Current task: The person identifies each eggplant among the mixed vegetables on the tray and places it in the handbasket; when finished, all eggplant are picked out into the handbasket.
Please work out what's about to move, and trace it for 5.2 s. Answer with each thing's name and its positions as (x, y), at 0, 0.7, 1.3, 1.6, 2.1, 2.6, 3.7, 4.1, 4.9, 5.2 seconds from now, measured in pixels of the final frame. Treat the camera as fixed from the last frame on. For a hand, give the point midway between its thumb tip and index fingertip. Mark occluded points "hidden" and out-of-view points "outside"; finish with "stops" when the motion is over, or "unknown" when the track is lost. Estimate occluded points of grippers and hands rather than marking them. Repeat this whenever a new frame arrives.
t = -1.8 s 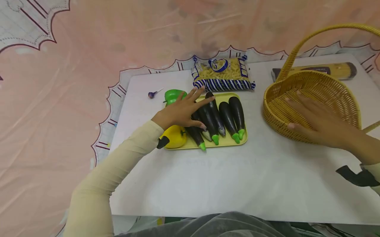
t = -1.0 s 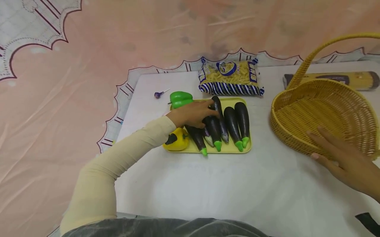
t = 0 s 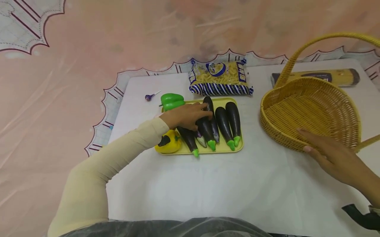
dark eggplant with bright green stem: (205, 128) (205, 125) (208, 119) (213, 116) (224, 109) (236, 102) (252, 96) (259, 95) (275, 96) (284, 95)
left hand: (200, 125) (199, 121) (201, 115) (205, 113) (215, 107) (227, 100) (241, 95) (248, 95) (263, 95) (272, 92)
right hand: (295, 139) (299, 139) (304, 145) (308, 147) stops

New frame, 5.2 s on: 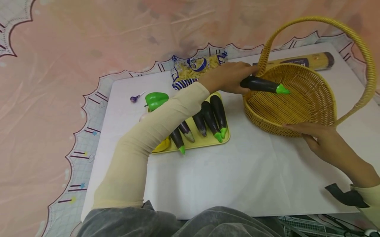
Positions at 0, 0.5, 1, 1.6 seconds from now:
dark eggplant with bright green stem: (261, 84) (271, 81) (279, 80) (285, 79)
left hand: (251, 82) (261, 78) (267, 78) (276, 75)

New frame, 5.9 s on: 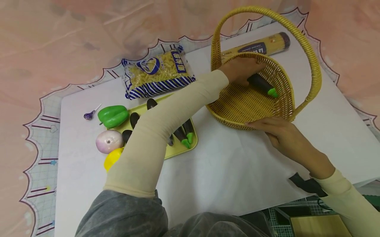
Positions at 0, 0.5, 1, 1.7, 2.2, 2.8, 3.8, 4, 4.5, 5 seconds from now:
dark eggplant with bright green stem: (260, 84) (260, 84) (259, 86) (256, 89) (254, 89) (248, 88) stops
left hand: (253, 76) (253, 78) (252, 79) (250, 77) (245, 77) (234, 82) (194, 102) (188, 105) (183, 109) (180, 113)

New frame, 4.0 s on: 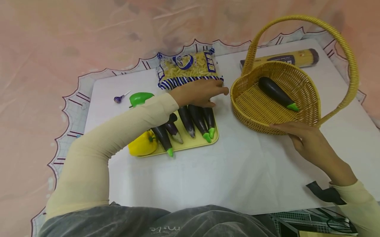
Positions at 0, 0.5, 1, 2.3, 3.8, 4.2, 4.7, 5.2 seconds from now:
dark eggplant with bright green stem: (209, 117) (209, 117) (209, 117) (208, 115) (208, 111) (208, 111) (210, 110) (213, 108)
left hand: (217, 102) (212, 105) (207, 109) (204, 113) (203, 110) (203, 107) (204, 107) (207, 105)

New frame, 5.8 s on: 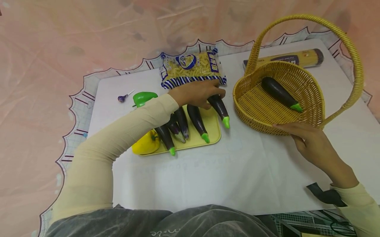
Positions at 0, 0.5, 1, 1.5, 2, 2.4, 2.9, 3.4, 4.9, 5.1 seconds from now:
dark eggplant with bright green stem: (219, 107) (226, 102) (231, 100) (239, 97) (246, 97) (250, 96) (257, 94) (263, 95) (273, 100) (274, 100)
left hand: (213, 104) (220, 100) (224, 97) (232, 94) (240, 94) (243, 93) (248, 91) (254, 92) (266, 95) (268, 95)

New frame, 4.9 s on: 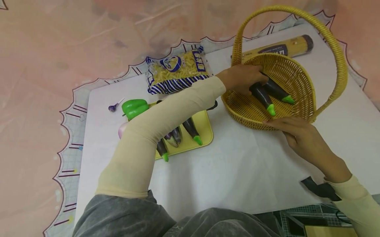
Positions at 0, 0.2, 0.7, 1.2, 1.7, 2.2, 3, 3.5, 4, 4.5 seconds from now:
left hand: (255, 91) (256, 91) (257, 91) (259, 90) (260, 89) (260, 89) (260, 89) (236, 92) (199, 107) (189, 118)

